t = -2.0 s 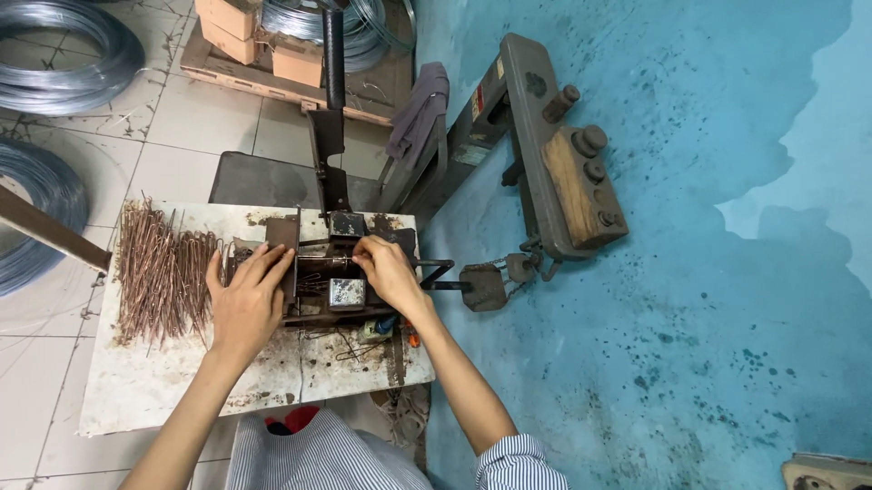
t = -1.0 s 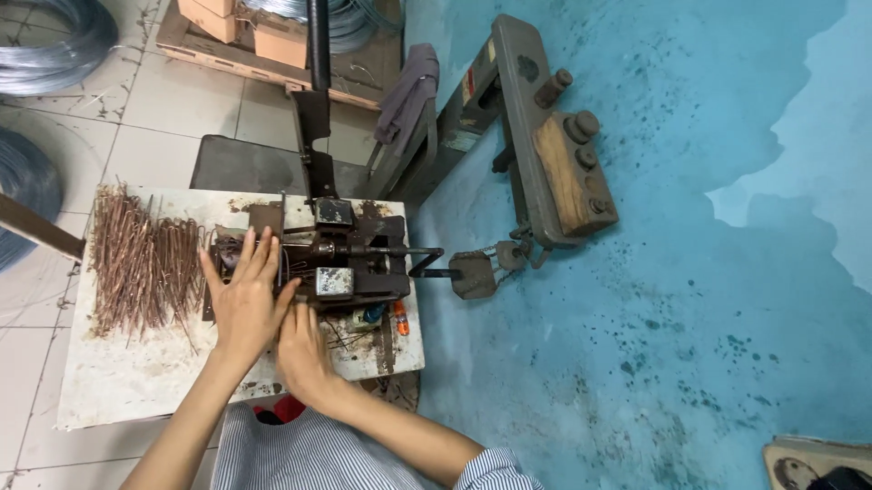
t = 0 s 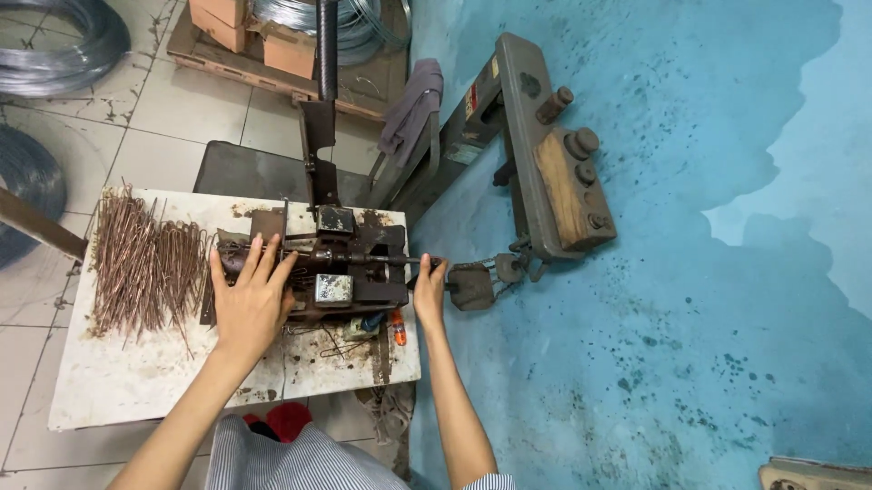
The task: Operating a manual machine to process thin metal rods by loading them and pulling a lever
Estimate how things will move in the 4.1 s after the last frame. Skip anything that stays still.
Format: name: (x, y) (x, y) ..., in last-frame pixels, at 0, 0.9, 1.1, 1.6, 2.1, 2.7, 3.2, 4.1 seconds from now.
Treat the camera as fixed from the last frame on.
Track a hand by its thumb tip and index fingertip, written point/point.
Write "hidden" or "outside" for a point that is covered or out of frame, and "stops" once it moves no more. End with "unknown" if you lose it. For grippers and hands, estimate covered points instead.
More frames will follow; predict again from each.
black-handled clamp lever: (326, 98) (326, 98) (326, 98) (326, 98) (326, 98) (337, 139) (338, 274) (339, 286)
black crank handle: (426, 271) (414, 232) (424, 219) (416, 270) (417, 272) (411, 272) (407, 274) (414, 275)
thin looped copper rod: (283, 259) (286, 261) hidden hidden hidden hidden (255, 252) (255, 252)
left hand: (286, 294)/(295, 257) (287, 294)/(281, 245) (286, 293)/(282, 242) (290, 297)/(281, 247) (320, 203)/(273, 160) (358, 158)/(315, 128) (351, 341)/(365, 331) (405, 369)/(388, 344)
right hand: (427, 256)/(432, 261) (417, 253)/(413, 248) (417, 251)/(419, 235) (418, 253)/(409, 280) (410, 248)/(408, 242) (402, 249)/(403, 246) (403, 249)/(404, 248) (412, 304)/(417, 287)

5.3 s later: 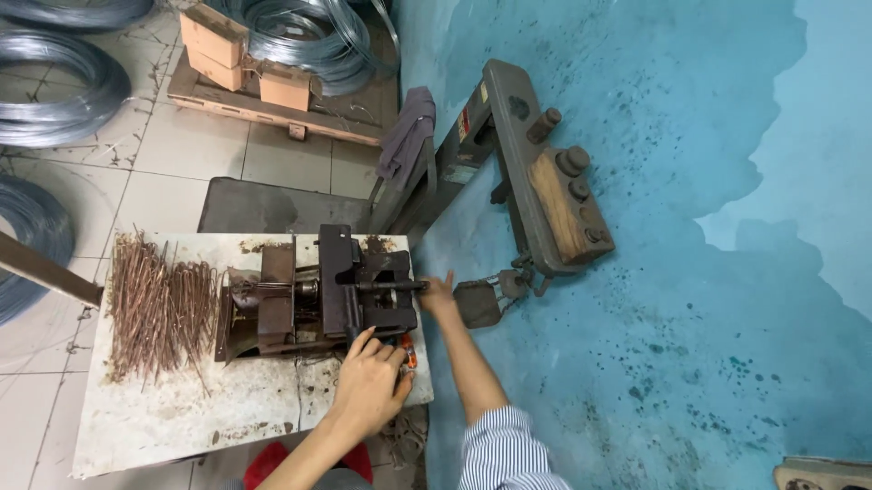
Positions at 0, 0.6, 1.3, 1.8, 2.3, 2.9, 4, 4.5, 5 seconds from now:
black crank handle: (421, 286) (443, 318) (416, 269) (427, 324) (442, 255) (415, 264) (440, 247) (417, 291) (444, 323)
right hand: (424, 289)/(414, 287) (476, 338)/(481, 343) (407, 262)/(417, 243) (446, 366)/(443, 356) (474, 232)/(489, 216) (424, 251)/(420, 234) (461, 224)/(474, 202) (411, 330)/(418, 299) (473, 346)/(474, 347)

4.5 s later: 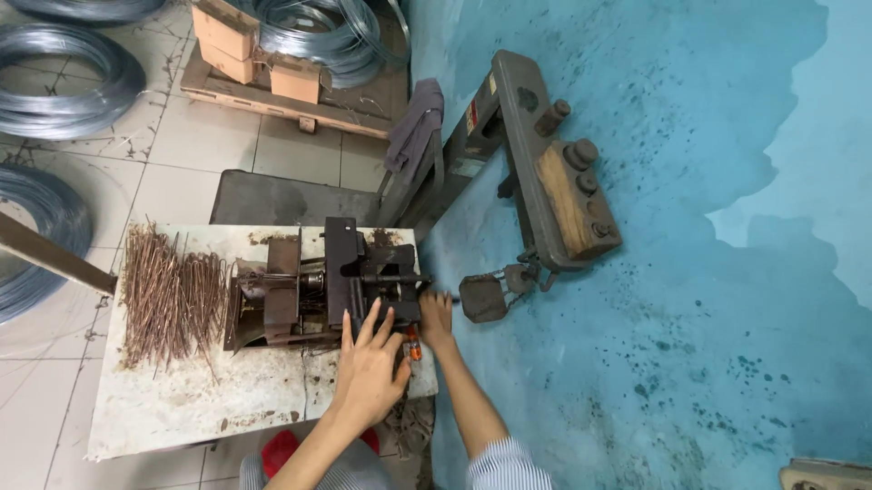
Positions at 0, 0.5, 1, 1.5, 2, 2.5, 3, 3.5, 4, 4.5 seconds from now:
black-handled clamp lever: (357, 298) (358, 301) (357, 298) (355, 302) (356, 302) (361, 318) (365, 272) (337, 139) stops
black crank handle: (422, 286) (446, 318) (443, 240) (422, 258) (425, 300) (428, 298) (428, 298) (428, 298) (428, 298) (437, 297)
left hand: (407, 359)/(401, 346) (412, 365)/(404, 341) (412, 366)/(402, 346) (409, 364)/(400, 345) (408, 364)/(403, 340) (365, 324)/(366, 300) (316, 299)/(297, 258) (292, 315)/(296, 256) stops
right hand: (416, 325)/(423, 294) (476, 342)/(477, 343) (469, 214)/(483, 185) (431, 231)/(430, 217) (433, 331)/(429, 323) (379, 356)/(402, 323) (354, 280)/(363, 257) (328, 115)/(339, 100) (408, 215)/(407, 213) (441, 257)/(428, 280)

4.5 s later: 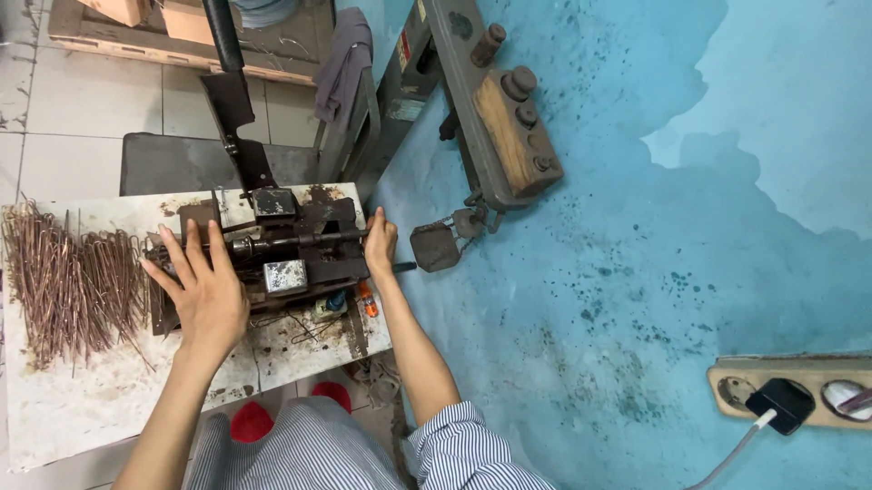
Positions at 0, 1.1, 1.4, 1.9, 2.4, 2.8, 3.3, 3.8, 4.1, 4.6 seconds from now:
thin looped copper rod: hidden (202, 248) (95, 303) hidden hidden hidden hidden hidden hidden hidden
thin looped copper rod: hidden hidden hidden hidden hidden (126, 328) (68, 312) (216, 250) (230, 248) (234, 247)
left hand: (218, 292)/(208, 223) (230, 279)/(195, 245) (128, 312)/(112, 311) (137, 347)/(138, 341) (118, 327)/(112, 335) (99, 289)/(97, 286) (103, 301)/(92, 304) (100, 276)/(77, 256) (189, 254)/(189, 238) (194, 252)/(190, 246)
right hand: (382, 208)/(372, 234) (228, 241)/(222, 233) (126, 302)/(103, 298) (142, 319)/(149, 323) (126, 313)/(127, 314) (121, 324)/(121, 324) (71, 315)/(71, 310) (250, 250)/(252, 247) (265, 244)/(266, 246) (267, 238)/(269, 230)

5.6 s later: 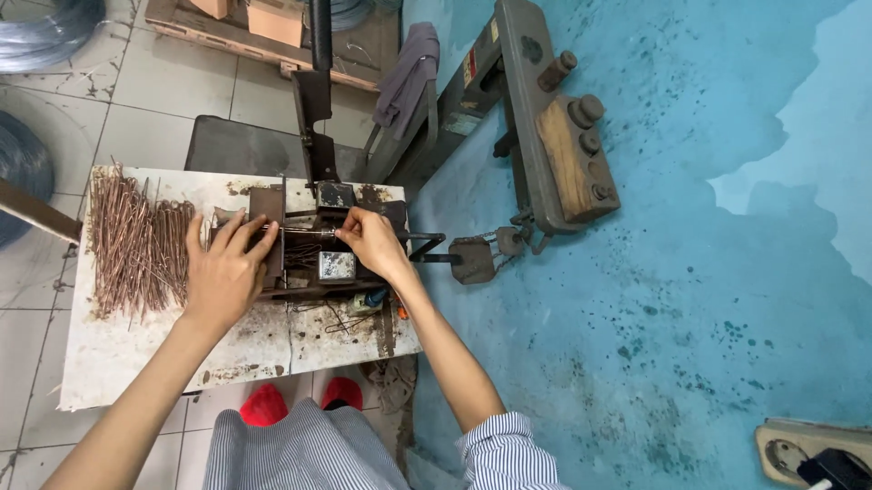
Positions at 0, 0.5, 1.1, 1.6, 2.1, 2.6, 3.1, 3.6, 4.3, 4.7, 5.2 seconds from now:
black-handled clamp lever: (320, 71) (320, 71) (320, 71) (320, 71) (320, 71) (320, 71) (320, 71) (320, 71) (338, 159) (336, 259) (336, 268)
black crank handle: (428, 248) (428, 248) (428, 248) (426, 258) (424, 241) (427, 194) (414, 226) (408, 254) (412, 251) (422, 248) (411, 254)
thin looped copper rod: (307, 231) (282, 249) (281, 241) (284, 241) (276, 248) (281, 248) (282, 252) (273, 249) stops
left hand: (259, 266)/(276, 233) (277, 268)/(279, 236) (288, 278)/(283, 225) (289, 276)/(289, 230) (289, 278)/(278, 223) (285, 279)/(278, 225) (287, 277)/(277, 224) (309, 176)/(272, 130) (393, 175)/(357, 132) (363, 344)/(362, 334) (405, 382)/(381, 344)
right hand: (339, 239)/(342, 238) (300, 290)/(301, 282) (343, 294)/(337, 294) (424, 231)/(415, 246) (407, 230)/(409, 255) (416, 227)/(421, 204) (413, 232)/(410, 238) (387, 215)/(387, 209) (405, 215)/(400, 211) (424, 222)/(415, 223) (411, 270)/(419, 246)

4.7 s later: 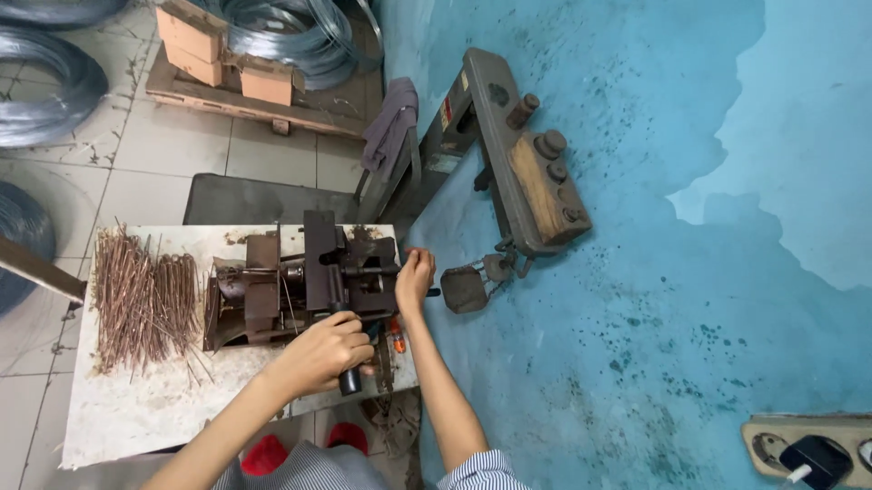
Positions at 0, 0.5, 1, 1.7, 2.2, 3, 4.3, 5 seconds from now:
black crank handle: (416, 279) (407, 287) (412, 309) (423, 236) (407, 280) (426, 241) (439, 274) (410, 240)
left hand: (364, 372)/(363, 362) (406, 405)/(382, 372) (404, 360)/(395, 337) (394, 355)/(393, 339) (387, 349)/(385, 342) (398, 367)/(394, 348) (407, 360)/(393, 345) (406, 355)/(402, 319)
right hand: (416, 255)/(407, 256) (408, 302)/(414, 279) (427, 349)/(425, 340) (456, 209)/(463, 193) (406, 295)/(403, 274) (452, 212)/(464, 190) (469, 263)/(482, 263) (425, 229)/(422, 191)

